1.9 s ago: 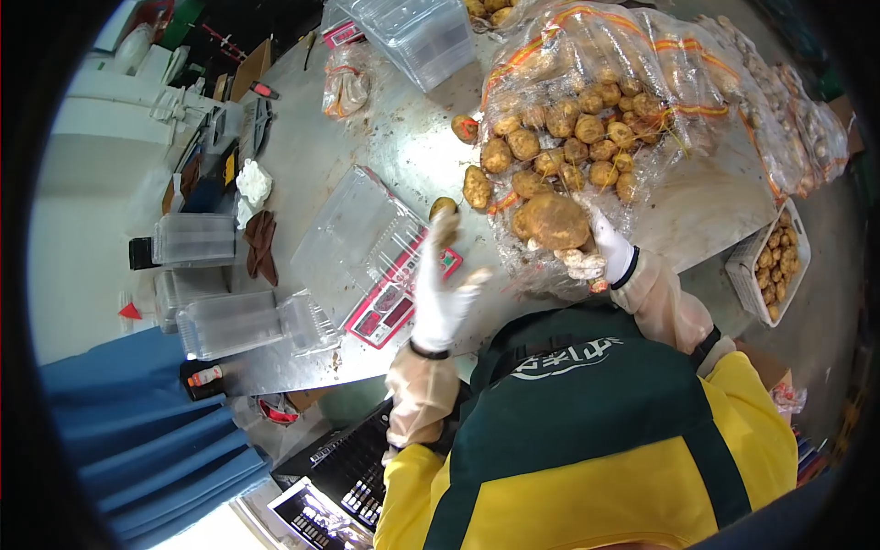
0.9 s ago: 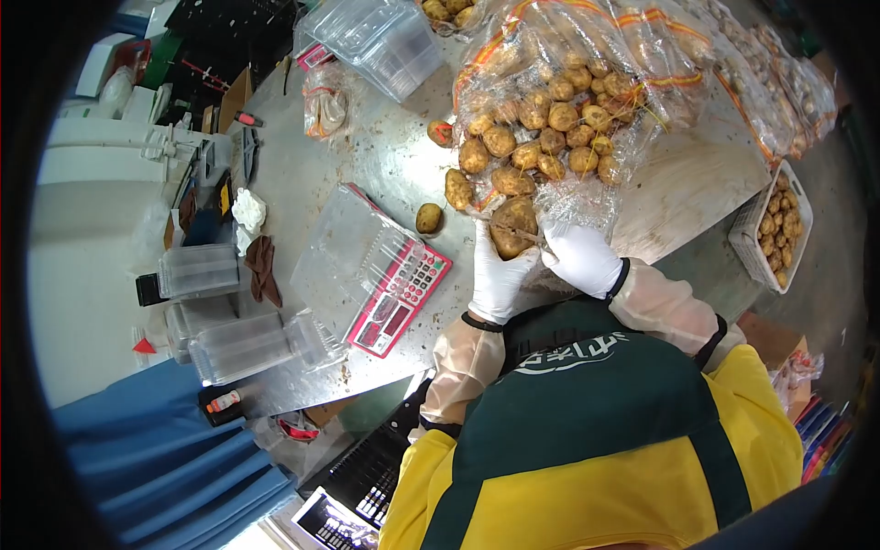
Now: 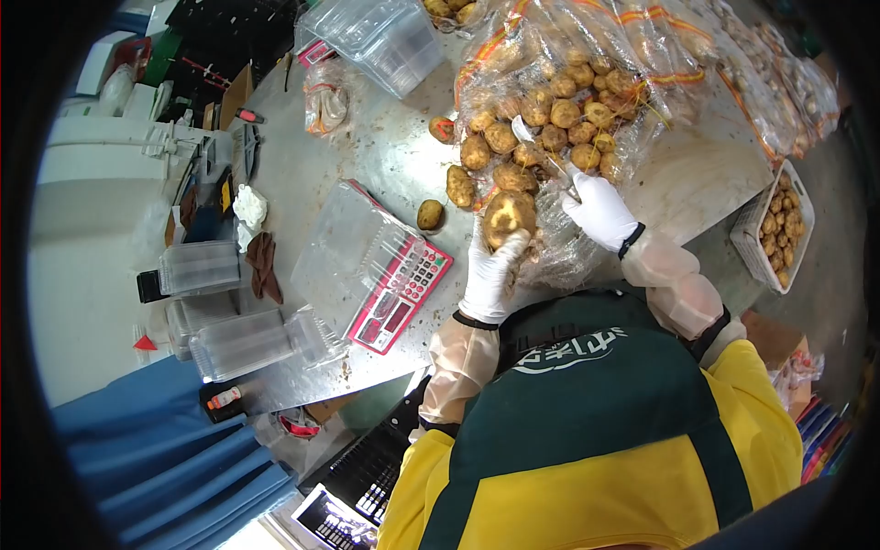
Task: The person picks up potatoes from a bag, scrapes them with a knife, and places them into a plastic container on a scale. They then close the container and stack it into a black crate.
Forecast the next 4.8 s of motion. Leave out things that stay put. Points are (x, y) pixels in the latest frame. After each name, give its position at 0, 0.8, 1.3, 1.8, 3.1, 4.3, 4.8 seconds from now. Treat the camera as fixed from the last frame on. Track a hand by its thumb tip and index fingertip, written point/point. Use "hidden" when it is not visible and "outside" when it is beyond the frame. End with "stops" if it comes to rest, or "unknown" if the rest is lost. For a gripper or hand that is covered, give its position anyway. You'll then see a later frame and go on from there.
knife: (547, 158) (508, 223) (528, 184) (491, 230) (494, 231) hidden (526, 198)
potato: (509, 220) (500, 231) (498, 242) (494, 239) (487, 240) (483, 234) (407, 236)
left hand: (520, 232)/(506, 204) (470, 214)/(496, 204) (464, 219)/(495, 209) (464, 225)/(494, 215) (455, 222)/(477, 215) (457, 218)/(490, 209) (417, 225)/(398, 214)
right hand: (563, 196)/(565, 182) (530, 235)/(527, 207) (545, 215)/(545, 206) (533, 248)/(521, 207) (532, 257)/(523, 216) (531, 240)/(527, 193) (537, 228)/(532, 198)

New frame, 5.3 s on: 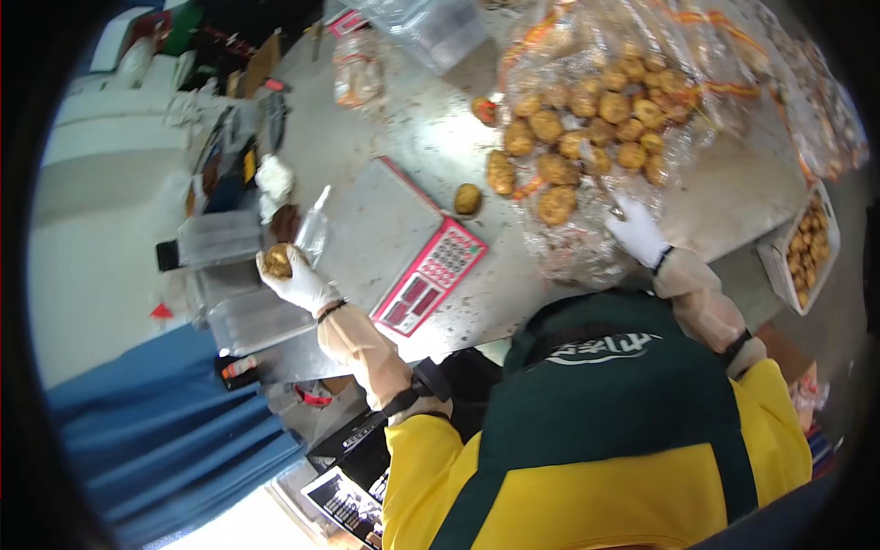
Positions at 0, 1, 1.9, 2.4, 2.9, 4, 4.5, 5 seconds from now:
knife: (605, 194) (594, 212) (559, 164) hidden hidden (624, 164) (659, 187) (682, 203)
clear plastic clamshell container: (305, 242) (336, 223) (354, 245) stops
potato: (279, 261) (333, 223) (354, 252) stops
potato: (557, 169) (557, 169) (557, 169) (548, 150) (593, 195) (580, 194) (560, 190) (400, 223)
left hand: (292, 247)/(263, 252) (324, 238)/(317, 240) (328, 281)/(325, 269) (404, 241)/(389, 227) (606, 219)/(570, 164) (594, 224)/(559, 175) (583, 215)/(546, 174) (425, 229)/(379, 218)
right hand: (607, 217)/(604, 198) (594, 233)/(599, 234) (557, 181)/(565, 156) (542, 169)/(551, 142) (608, 169)/(613, 150) (600, 214)/(591, 170) (587, 240)/(593, 177) (674, 167)/(665, 164)

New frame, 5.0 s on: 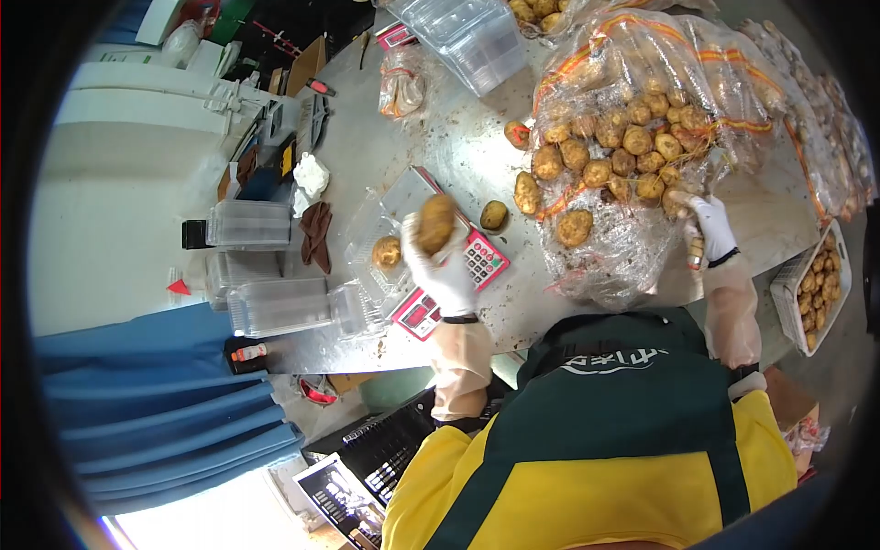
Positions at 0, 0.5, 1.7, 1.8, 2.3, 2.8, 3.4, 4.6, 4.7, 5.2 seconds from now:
knife: (692, 231) (665, 233) (585, 239) (563, 241) (595, 194) (593, 182) (627, 177) (622, 183) (623, 180) (643, 207)
potato: (435, 224) (396, 252) stops
potato: (573, 227) (573, 227) (560, 217) (561, 214) (574, 217) (578, 217) (582, 220) (583, 223) (583, 223) (625, 235)
left hand: (455, 233)/(416, 218) (557, 236)/(543, 207) (577, 239)/(548, 205) (579, 238)/(548, 202) (580, 241)/(560, 205) (597, 238)/(563, 188) (609, 242)/(575, 198) (593, 243)/(575, 207) (591, 242)/(572, 208) (623, 259)/(622, 212)
right hand: (686, 198)/(678, 194) (650, 220)/(650, 202) (597, 246)/(598, 223) (588, 261)/(589, 237) (583, 229)/(593, 192) (581, 233)/(589, 198) (603, 192)/(602, 205) (602, 196)/(596, 211) (609, 195)/(602, 210) (634, 212)/(623, 220)

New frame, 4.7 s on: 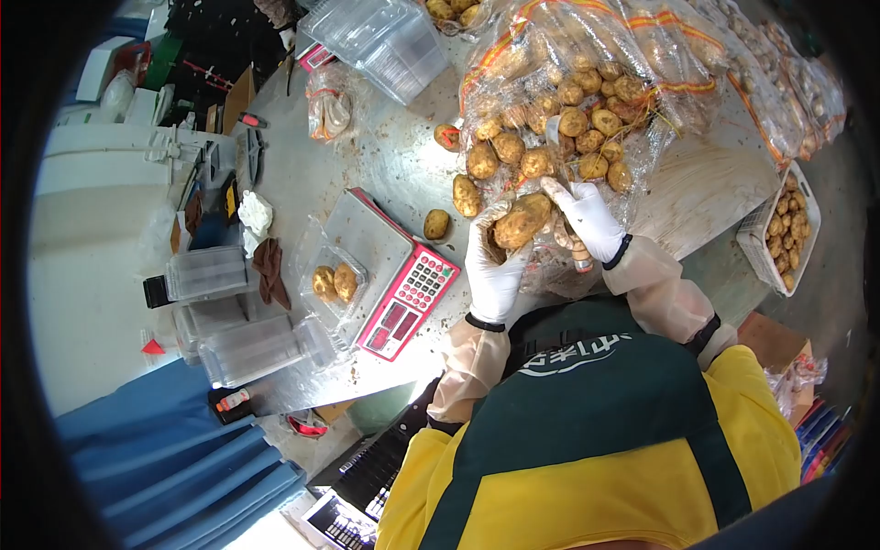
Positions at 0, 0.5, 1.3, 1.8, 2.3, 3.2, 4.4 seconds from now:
knife: (560, 169) (585, 193) (708, 193) (585, 152) (578, 174) (605, 172) (744, 226)
potato: (523, 221) (570, 226) hidden hidden hidden hidden hidden
potato: (509, 147) (509, 147) (517, 139) (543, 178) (558, 202) (560, 210) hidden
left hand: (533, 241)/(507, 210) (571, 252)/(561, 205) (516, 161)/(516, 125) (543, 196)/(535, 164) (513, 183)/(542, 174) (556, 223)/(548, 194) (545, 113)/(525, 93)
right hand: (545, 187)/(541, 203) (576, 201)/(566, 210) (698, 197)/(684, 195) (567, 195)/(564, 175) (562, 230)/(571, 173) (586, 199)/(581, 203) (754, 217)/(740, 211)

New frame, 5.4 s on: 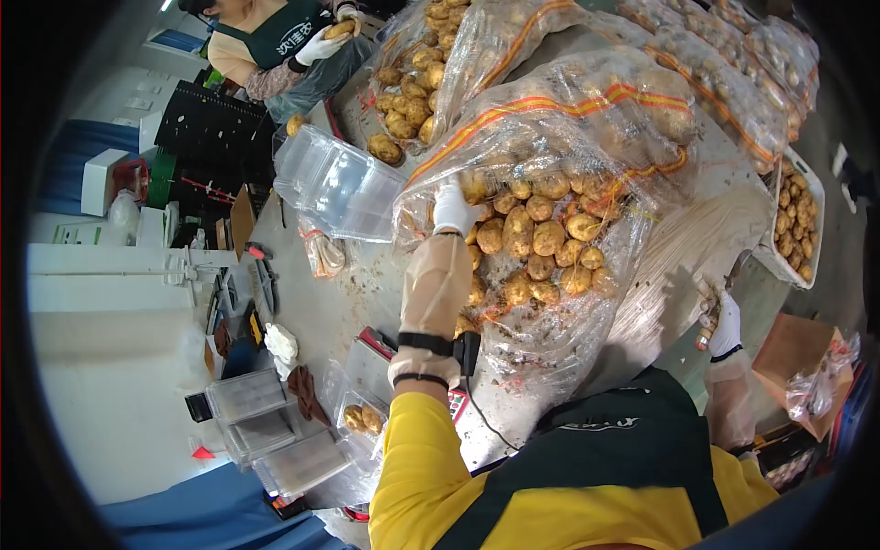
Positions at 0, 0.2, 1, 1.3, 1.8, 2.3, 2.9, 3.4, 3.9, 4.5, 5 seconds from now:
knife: (715, 296) (716, 296) (714, 292) (716, 289) (714, 285) (717, 302) (682, 317) (588, 344) (553, 357) (515, 376) (477, 392)
long potato: (474, 186) (477, 194) (499, 270) stops
potato: hidden hidden hidden hidden hidden hidden (562, 284) (562, 364) (525, 384) (498, 406) (361, 448)
left hand: (476, 207)/(450, 176) (482, 213)/(461, 179) (458, 196)/(440, 170) (469, 171)/(459, 157) (490, 198)/(453, 170) (550, 203)/(513, 155) (581, 322)/(563, 276) (578, 396)/(549, 362) (485, 388)/(509, 371) (461, 413)/(504, 400) (348, 462)/(349, 451)
right hand: (720, 287)/(707, 276) (719, 288)/(706, 278) (707, 291)/(694, 284) (709, 288)/(697, 284) (704, 288)/(693, 285) (704, 317)/(693, 315) (661, 339)/(659, 316) (564, 373)/(570, 335) (539, 385)/(539, 378) (504, 402)/(507, 398) (487, 408)/(484, 400)

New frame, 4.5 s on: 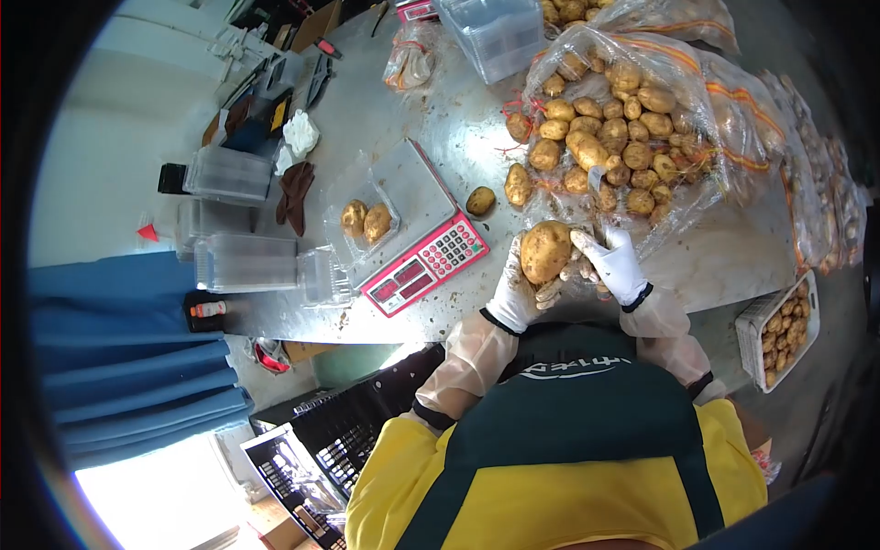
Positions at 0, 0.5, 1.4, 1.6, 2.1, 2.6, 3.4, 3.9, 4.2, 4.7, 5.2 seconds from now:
knife: (597, 217) (538, 224) (436, 169) (393, 138) (383, 185) (390, 188) (410, 180) (347, 211) (381, 220) (493, 204) hidden
clear plastic clamshell container: (362, 214) (362, 214) (362, 214) (362, 214) (358, 228) (360, 224) (364, 218) (327, 287) (239, 443) (274, 458) hidden
potato: (353, 217) (353, 217) (353, 217) (353, 217) (353, 217) (353, 217) (353, 217) (307, 281) (220, 455) hidden hidden
potato: (375, 221) (375, 221) (375, 221) (375, 221) (375, 221) (375, 221) (375, 221) (335, 266) (216, 424) hidden hidden
potato: (546, 252) (351, 244) (348, 244) (348, 244) (348, 244) (348, 244) (348, 244) (340, 307) (262, 453) hidden hidden
left hand: (515, 234)/(564, 243) (334, 247)/(335, 242) (299, 298)/(299, 293) (303, 297)/(305, 289) (322, 269)/(336, 263) (339, 266)/(341, 264) (302, 241)/(307, 239) (300, 310)/(292, 305) (245, 477)/(240, 484) (274, 457)/(261, 466) (347, 291)/(352, 295)
right hand: (574, 237)/(571, 240) (540, 244)/(535, 239) (437, 192)/(443, 190) (392, 160)/(398, 161) (372, 180)/(378, 178) (400, 208)/(403, 205) (416, 202)/(418, 203) (354, 226)/(370, 241) (390, 242)/(394, 248) (492, 228)/(490, 235) (551, 267)/(547, 265)

